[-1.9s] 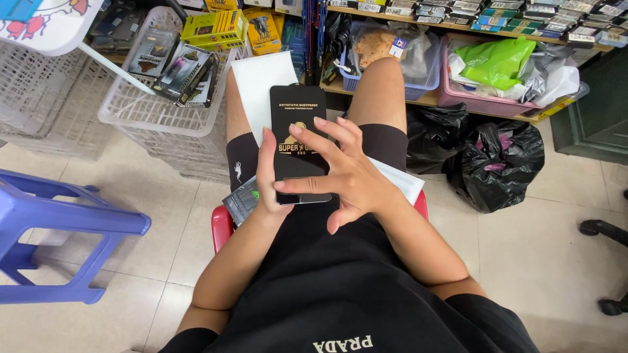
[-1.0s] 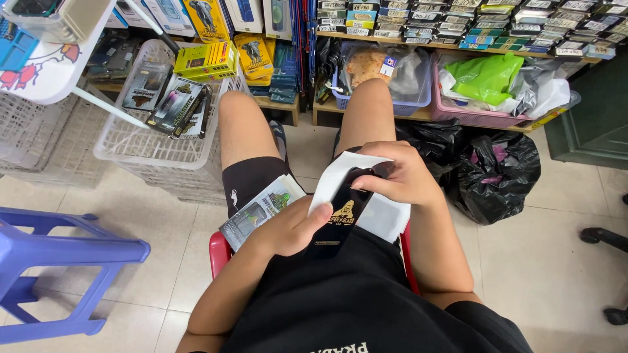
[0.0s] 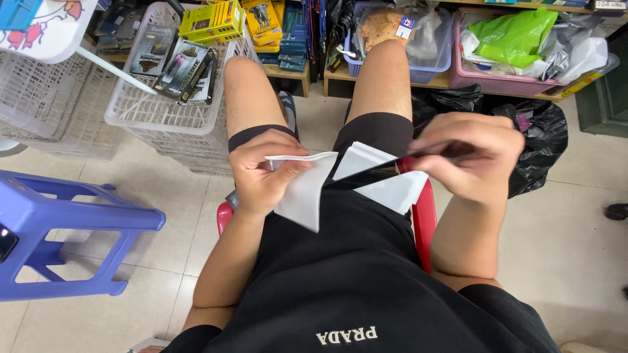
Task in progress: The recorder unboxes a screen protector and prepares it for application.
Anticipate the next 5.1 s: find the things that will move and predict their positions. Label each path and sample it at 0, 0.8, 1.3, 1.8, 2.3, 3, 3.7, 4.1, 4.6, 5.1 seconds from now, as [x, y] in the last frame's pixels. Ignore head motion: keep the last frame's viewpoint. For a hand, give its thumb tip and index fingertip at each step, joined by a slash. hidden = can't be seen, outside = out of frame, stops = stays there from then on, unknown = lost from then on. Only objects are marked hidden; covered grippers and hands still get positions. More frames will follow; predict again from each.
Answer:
black glass screen protector: [397, 167] [398, 154] [385, 153] [352, 138] [341, 125] hidden hidden hidden hidden hidden
white protective sleeve: [302, 186] [301, 173] [319, 177] [315, 165] [312, 158] [315, 150] [384, 89] [353, 97] [343, 135] [316, 137]
printed screen protector box: [234, 199] [234, 199] [234, 199] [234, 199] [234, 199] [234, 199] [280, 175] [279, 170] [276, 160] [289, 163]
left hand: [309, 162]/[304, 153] [329, 169]/[315, 159] [335, 179]/[326, 165] [325, 156]/[321, 149] [326, 154]/[319, 155] [321, 150]/[320, 142] [293, 164]/[288, 129] [297, 188]/[297, 136] [293, 169]/[258, 123] [307, 177]/[281, 123]
right hand: [416, 161]/[423, 138] [439, 158]/[457, 135] [398, 146]/[419, 126] [370, 136]/[401, 104] [364, 149]/[383, 109] [322, 162]/[324, 142] [403, 94]/[426, 78] [381, 98]/[407, 88] [373, 138]/[406, 127] [336, 152]/[352, 116]

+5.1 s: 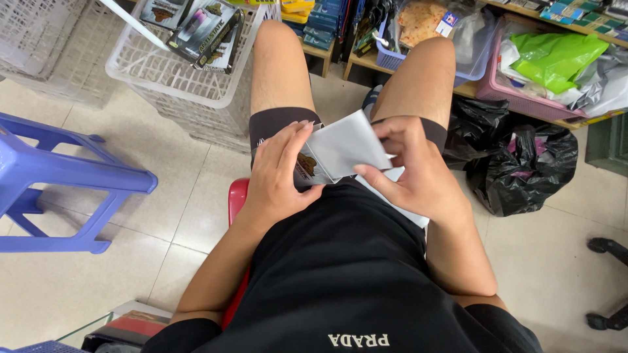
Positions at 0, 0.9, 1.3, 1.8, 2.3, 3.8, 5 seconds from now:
printed screen protector box: [305, 167] [315, 181] [302, 183] stops
white protective sleeve: [394, 196] [404, 177] [376, 188] [361, 168] [366, 182] [370, 196] [371, 158]
left hand: [321, 182]/[307, 126] [334, 188]/[330, 140] [380, 223]/[415, 163] [366, 189]/[389, 149] [377, 203]/[398, 159] [377, 217]/[404, 172] [368, 181]/[407, 168]
right hand: [362, 166]/[388, 132] [420, 177]/[425, 151] [398, 192]/[397, 177] [412, 164]/[419, 143] [414, 150]/[424, 143] [416, 173]/[428, 157] [432, 122]/[433, 117]

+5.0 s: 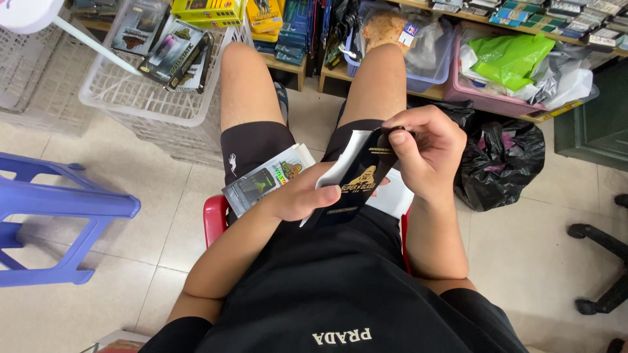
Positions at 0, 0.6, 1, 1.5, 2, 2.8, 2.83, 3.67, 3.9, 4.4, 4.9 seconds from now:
white protective sleeve: [339, 169] [249, 116] [246, 121] [265, 126] [294, 142] [321, 217] [317, 214] [312, 188] [311, 190] [311, 183] [312, 184]
black glass screen protector: [359, 178] [295, 137] [290, 134] [303, 141] [325, 161] [356, 203] [355, 200] [434, 151] [410, 153] [365, 142] [340, 163]
left hand: [336, 191]/[378, 175] [240, 132]/[310, 119] [241, 142]/[300, 124] [264, 144]/[314, 126] [283, 156]/[346, 170] [333, 204]/[333, 205] [332, 199]/[333, 199] [318, 178]/[318, 168] [319, 179]/[318, 168] [322, 168]/[316, 161] [313, 167]/[313, 161]
right hand: [395, 129]/[397, 124] [312, 269]/[272, 222] [313, 251]/[267, 198] [337, 214]/[284, 171] [372, 187]/[311, 141] [369, 193]/[367, 160] [370, 191]/[369, 159] [487, 158]/[514, 139] [463, 155]/[494, 137] [386, 143]/[419, 118] [353, 176]/[360, 148]

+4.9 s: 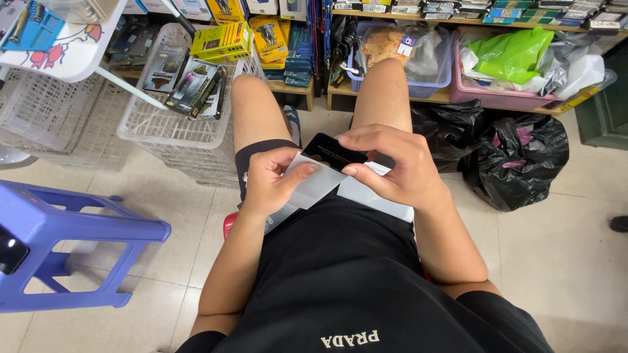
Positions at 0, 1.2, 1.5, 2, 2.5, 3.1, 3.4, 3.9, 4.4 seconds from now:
printed screen protector box: [277, 216] [277, 216] [293, 196] [307, 171] [301, 175] [312, 170] [313, 177] [294, 195] [284, 218]
white protective sleeve: [314, 184] [327, 180] [359, 151] [388, 131] [376, 177] [328, 165] hidden hidden hidden
white protective sleeve: [375, 196] [375, 196] [375, 196] [375, 196] [375, 196] [375, 196] [375, 196] [383, 181] [360, 173]
left hand: [313, 168]/[313, 164] [317, 167]/[317, 159] [319, 203]/[315, 173] [313, 195]/[306, 143] [316, 184]/[297, 130] [329, 197]/[308, 129] [322, 203]/[318, 130] [320, 183]/[302, 150] [352, 196]/[355, 154]
right hand: [344, 168]/[348, 142] [332, 184]/[333, 167] [367, 150]/[380, 146] [404, 145]/[402, 128] [396, 185]/[401, 161] [377, 207]/[374, 132] [371, 174]/[367, 138] [399, 165]/[398, 153] [396, 175]/[406, 147]

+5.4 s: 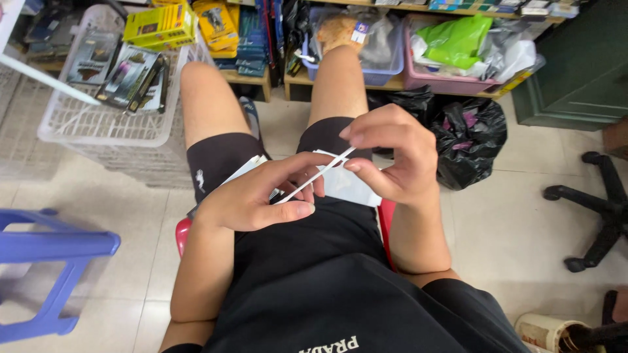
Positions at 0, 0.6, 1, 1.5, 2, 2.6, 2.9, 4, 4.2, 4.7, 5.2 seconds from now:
white protective sleeve: [316, 176] [313, 139] [315, 166] [329, 175] [317, 185] [299, 164] [335, 191] [175, 104] [170, 107] [222, 125] [265, 141]
black glass screen protector: hidden hidden hidden hidden [322, 142] [385, 137] [353, 194] [271, 141] [268, 139] [301, 157] [319, 175]
left hand: [309, 212]/[338, 160] [293, 195]/[310, 143] [293, 200]/[312, 156] [290, 193]/[303, 149] [296, 197]/[311, 159] [295, 167]/[294, 161] [315, 174]/[335, 151] [229, 111]/[293, 121] [227, 108]/[293, 114] [263, 123]/[328, 137] [302, 161]/[340, 155]
right hand: [342, 159]/[360, 137] [321, 171]/[323, 140] [326, 151]/[315, 124] [329, 156]/[322, 136] [341, 143]/[336, 149] [462, 118]/[447, 117] [396, 147]/[389, 146] [293, 251]/[262, 209] [295, 251]/[261, 203] [336, 182]/[290, 129] [345, 141]/[334, 70]

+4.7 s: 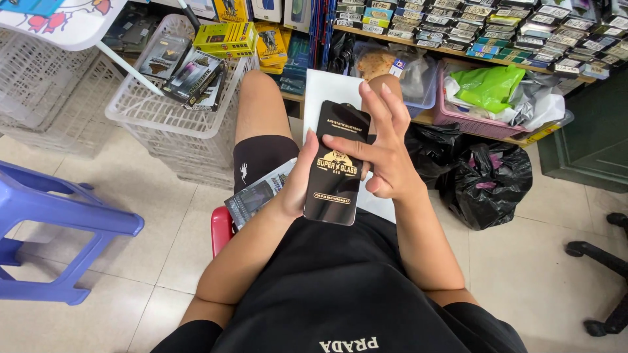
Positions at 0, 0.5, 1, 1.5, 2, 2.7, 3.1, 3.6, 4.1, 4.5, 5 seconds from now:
white protective sleeve: [319, 103] [358, 130] [344, 165] [310, 177] [320, 176] [319, 170] [321, 170] [318, 183] [320, 181] [327, 176] [327, 167]
black glass screen protector: [337, 164] [350, 182] [352, 181] [442, 139] [436, 142] [402, 140] [396, 138] [401, 144] [383, 148] [372, 148] [358, 151]
left hand: [307, 130]/[362, 150] [339, 166]/[368, 169] [344, 164]/[352, 150] [320, 152]/[319, 144] [336, 162]/[326, 154] [332, 157]/[326, 148] [335, 159]/[327, 152] [335, 162]/[328, 154] [336, 166]/[330, 158] [335, 167]/[329, 162] [335, 159]/[332, 152]
right hand: [370, 186]/[329, 139] [380, 152]/[375, 93] [363, 168]/[364, 149] [499, 136]/[508, 127] [503, 148]/[514, 133] [453, 134]/[471, 130] [447, 129]/[466, 126] [450, 129]/[465, 126] [418, 137]/[448, 127] [404, 137]/[430, 125] [371, 161]/[383, 148]

